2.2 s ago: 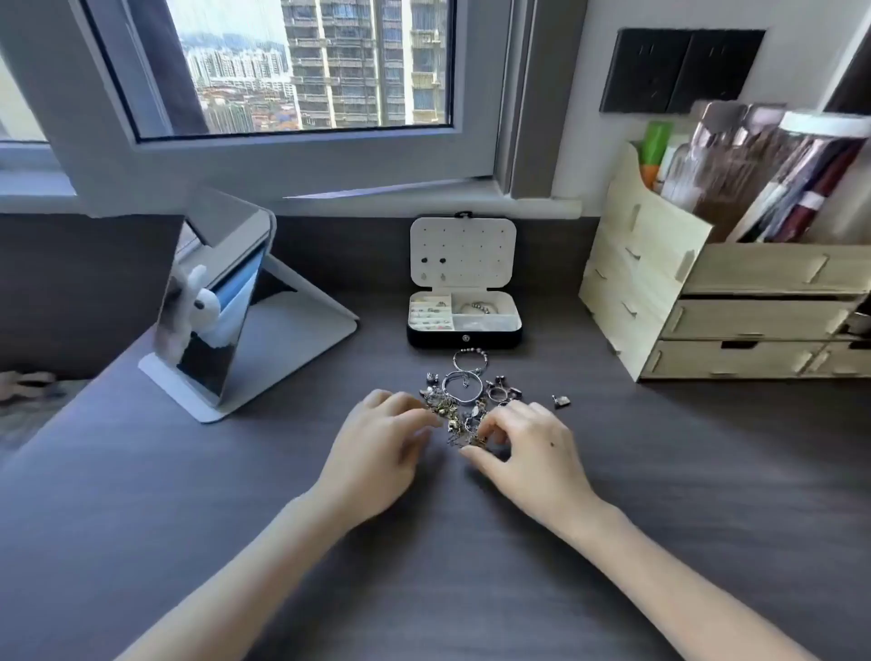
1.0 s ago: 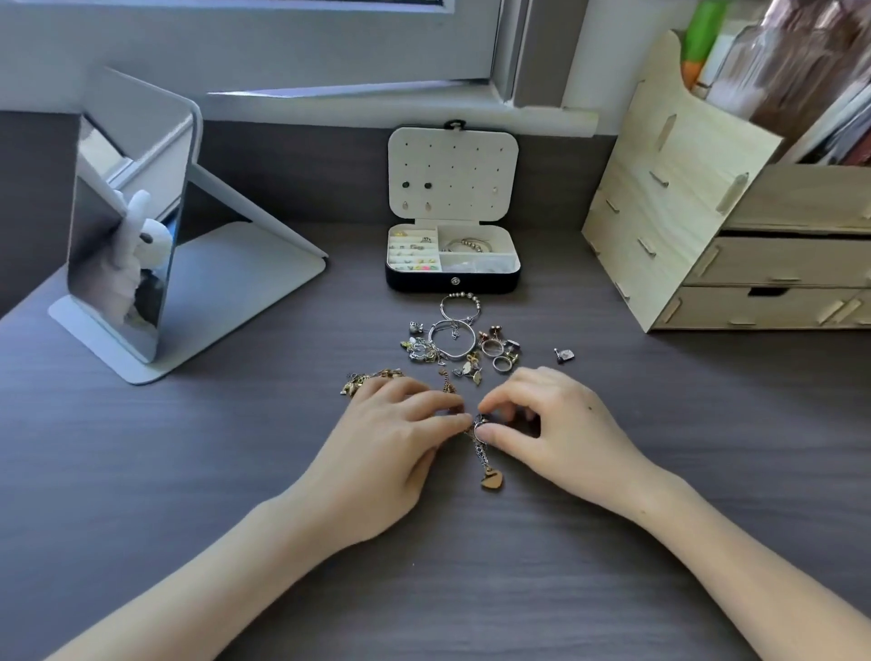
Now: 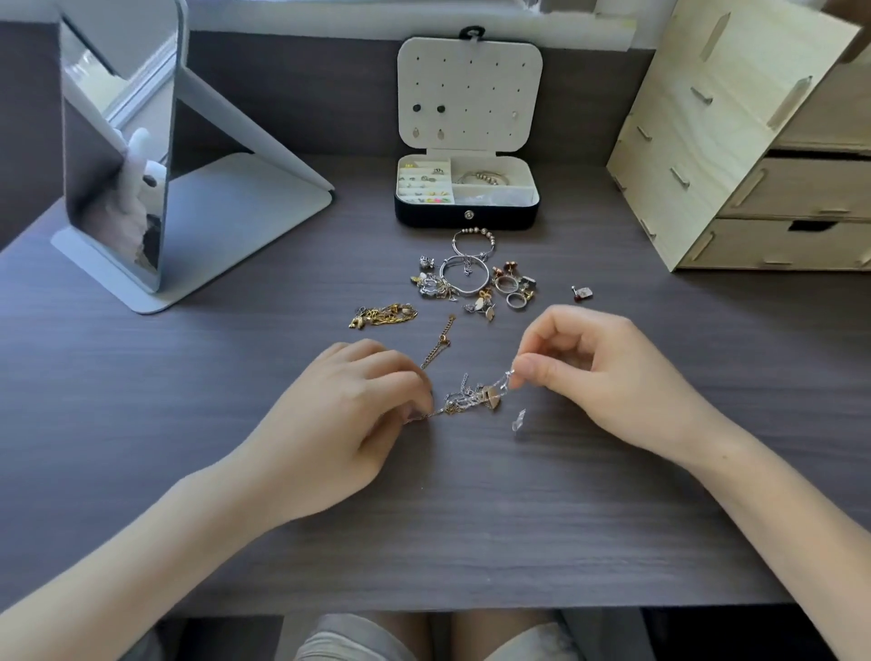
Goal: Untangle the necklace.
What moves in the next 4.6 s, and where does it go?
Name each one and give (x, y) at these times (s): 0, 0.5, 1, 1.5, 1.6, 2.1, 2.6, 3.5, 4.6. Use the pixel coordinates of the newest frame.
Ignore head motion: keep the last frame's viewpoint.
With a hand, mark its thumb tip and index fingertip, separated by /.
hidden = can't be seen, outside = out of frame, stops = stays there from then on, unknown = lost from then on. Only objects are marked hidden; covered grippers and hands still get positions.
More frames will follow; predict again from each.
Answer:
tangled gold and silver necklace with swan pendant: (471, 397) (477, 388) (479, 385) (483, 388) (484, 388) (482, 386) (486, 406) (473, 431) (463, 441)
silver ring: (519, 421) (485, 478) (485, 478) (542, 362) (543, 350) (544, 346) stops
left hand: (400, 402)/(423, 415) (446, 396)/(444, 385) (468, 390)/(461, 385) (474, 370)/(465, 379) (475, 368)/(470, 374) (478, 373)/(476, 379) (470, 349)/(471, 363) (407, 408)/(463, 428) (391, 408)/(438, 447)
right hand: (509, 361)/(519, 366) (497, 324)/(495, 322) (478, 502)/(481, 467) (533, 373)/(547, 376) (540, 358)/(549, 357) (490, 383)/(501, 391) (511, 440)/(519, 452) (456, 416)/(496, 417) (510, 417)/(524, 416)

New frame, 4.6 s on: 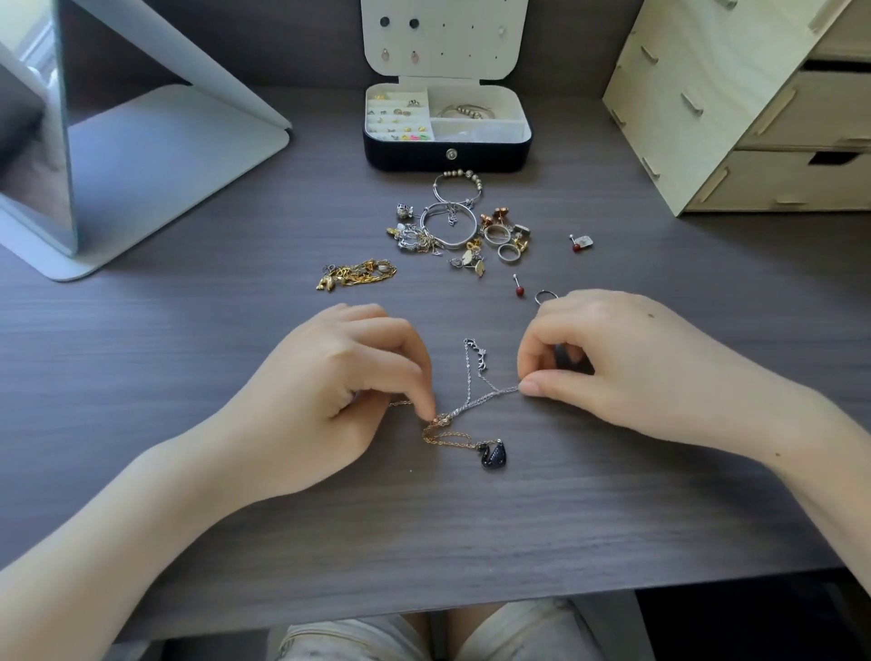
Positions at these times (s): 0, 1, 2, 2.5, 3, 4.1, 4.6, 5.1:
tangled gold and silver necklace with swan pendant: (456, 416) (445, 373) (462, 390) (465, 392) (487, 398) (501, 405) (480, 415) (479, 399)
left hand: (371, 381)/(427, 423) (406, 391)/(411, 387) (434, 388)/(432, 426) (431, 380)/(451, 402) (442, 388)/(470, 397) (440, 398)/(477, 411) (434, 401)/(470, 421) (422, 403)/(457, 432)
right hand: (508, 386)/(524, 384) (412, 305)/(408, 304) (471, 331)/(470, 333) (472, 328)/(483, 341) (508, 378)/(497, 377) (549, 380)/(561, 395) (481, 390)/(488, 394) (482, 342)/(495, 357)

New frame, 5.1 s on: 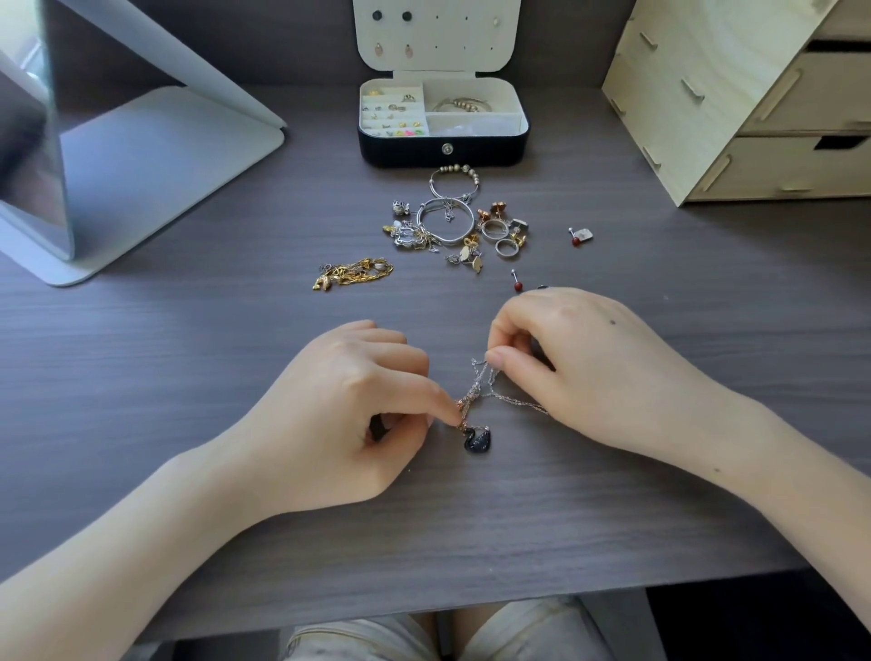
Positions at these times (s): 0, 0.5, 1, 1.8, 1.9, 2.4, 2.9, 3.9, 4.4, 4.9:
tangled gold and silver necklace with swan pendant: (476, 397) (472, 391) (472, 387) (465, 379) (465, 372) (475, 370) (475, 370) (485, 370) stops
left hand: (419, 402)/(455, 430) (456, 383)/(453, 388) (480, 392)/(466, 392) (469, 381)/(466, 375) (453, 379)/(455, 377) (485, 367)/(477, 368) (472, 365)/(471, 364) (473, 374)/(468, 382) (488, 354)/(483, 355) (480, 348)/(485, 352)
right hand: (479, 339)/(492, 353) (470, 356)/(476, 357) (470, 366)/(475, 371) (472, 372)/(464, 381) (477, 369)/(482, 379) (477, 370)/(486, 372) (490, 353)/(489, 358) (498, 332)/(491, 341) (481, 348)/(483, 348) (478, 337)/(498, 364)

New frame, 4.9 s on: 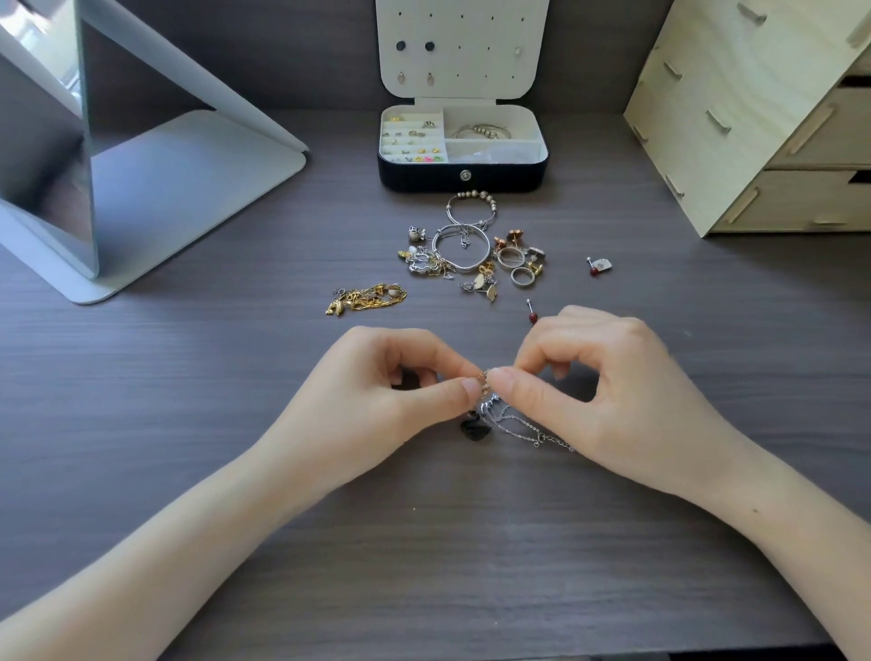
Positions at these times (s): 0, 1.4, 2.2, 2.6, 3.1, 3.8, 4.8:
tangled gold and silver necklace with swan pendant: (493, 405) (497, 396) (491, 407) (493, 402) (498, 397) (503, 375) (450, 398)
left hand: (492, 387)/(497, 390) (483, 362)/(460, 393) (483, 377)/(470, 392) (466, 371)/(467, 366) (453, 359)/(457, 362) (448, 355)/(444, 360) (442, 355)/(463, 335)
right hand: (490, 376)/(511, 402) (490, 370)/(506, 372) (488, 388)/(500, 389) (493, 384)/(506, 387) (509, 397)/(515, 387) (528, 376)/(524, 365) (472, 401)/(489, 406)

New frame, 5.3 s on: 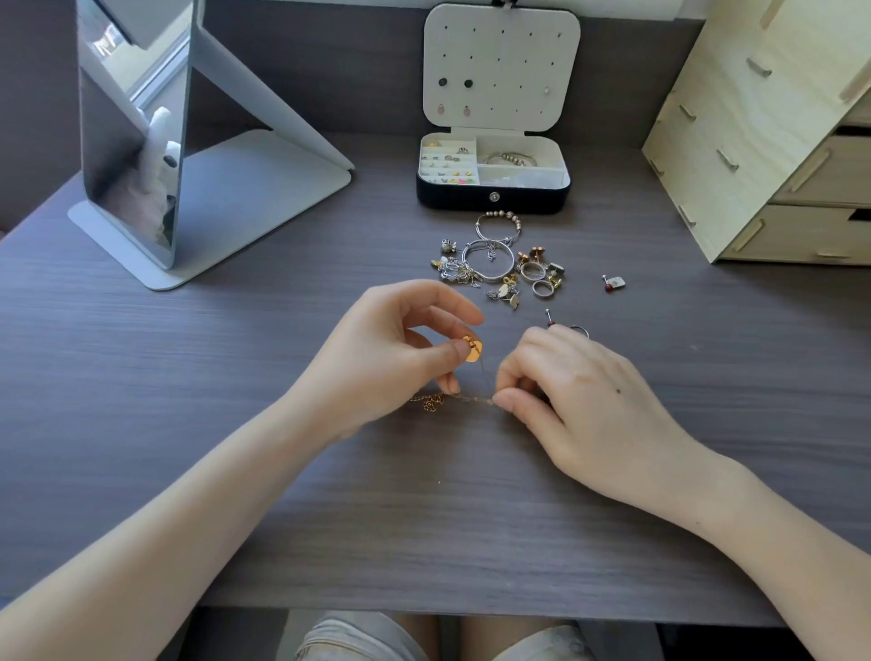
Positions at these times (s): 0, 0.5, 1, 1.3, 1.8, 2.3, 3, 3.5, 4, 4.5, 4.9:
tangled gold and silver necklace with swan pendant: (474, 395) (500, 408) (489, 416) (497, 433) (494, 436) (496, 434) (475, 424) (480, 400) (502, 393) (499, 397) (501, 401)
left hand: (466, 349)/(479, 330) (455, 366)/(483, 352) (454, 372)/(486, 356) (462, 373)/(489, 356) (460, 375)/(491, 354) (469, 372)/(497, 353) (458, 354)/(479, 336) (383, 327)/(406, 323) (494, 420)/(475, 387) (470, 385)/(479, 390) (453, 369)/(500, 389)
right hand: (497, 386)/(509, 397) (525, 346)/(521, 372) (520, 395)/(533, 410) (489, 407)/(497, 411) (497, 408)/(498, 416) (488, 407)/(488, 413) (413, 430)/(424, 434) (511, 421)/(516, 408) (536, 379)/(549, 387) (519, 403)/(522, 398) (503, 386)/(511, 390)

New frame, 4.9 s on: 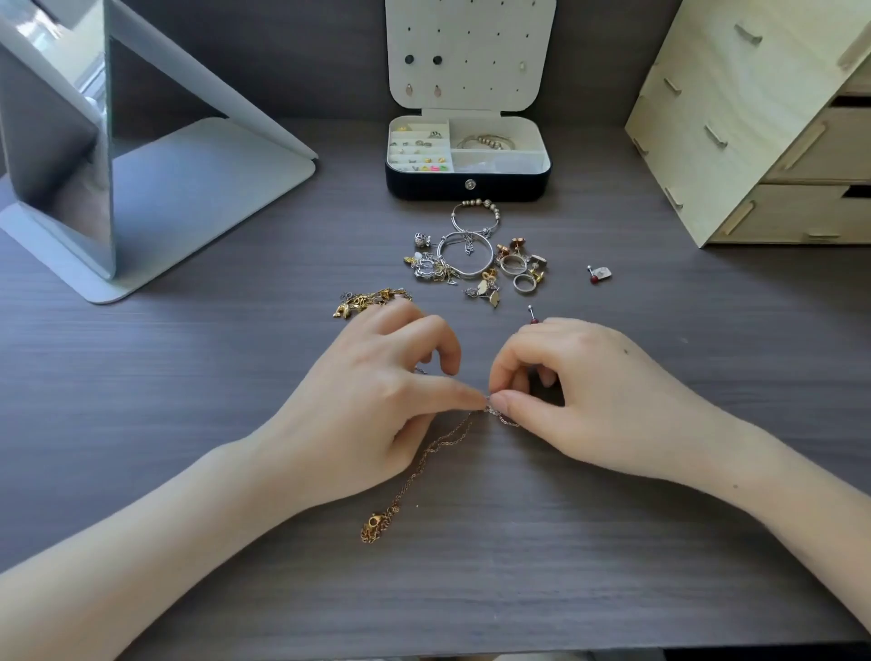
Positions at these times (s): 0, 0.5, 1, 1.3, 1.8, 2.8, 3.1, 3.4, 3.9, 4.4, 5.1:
tangled gold and silver necklace with swan pendant: (483, 412) (483, 413) (481, 418) (483, 416) (480, 414) (472, 416) (480, 418) (466, 419) (443, 439) (425, 461) (450, 442)
left hand: (429, 379)/(481, 397) (431, 389)/(475, 411) (413, 399)/(473, 421) (406, 400)/(465, 434) (460, 395)/(472, 407) (458, 388)/(455, 389) (499, 425)/(489, 418) (461, 408)/(453, 412) (432, 433)/(429, 447) (420, 452)/(422, 464) (414, 461)/(415, 474)
right hand: (484, 395)/(493, 400) (478, 395)/(488, 395) (474, 408)/(489, 397) (480, 380)/(492, 373) (488, 392)/(489, 397) (485, 406)/(491, 402) (486, 409)/(497, 386) (487, 390)/(482, 406) (458, 430)/(443, 444) (439, 465)/(440, 470) (461, 364)/(467, 370)

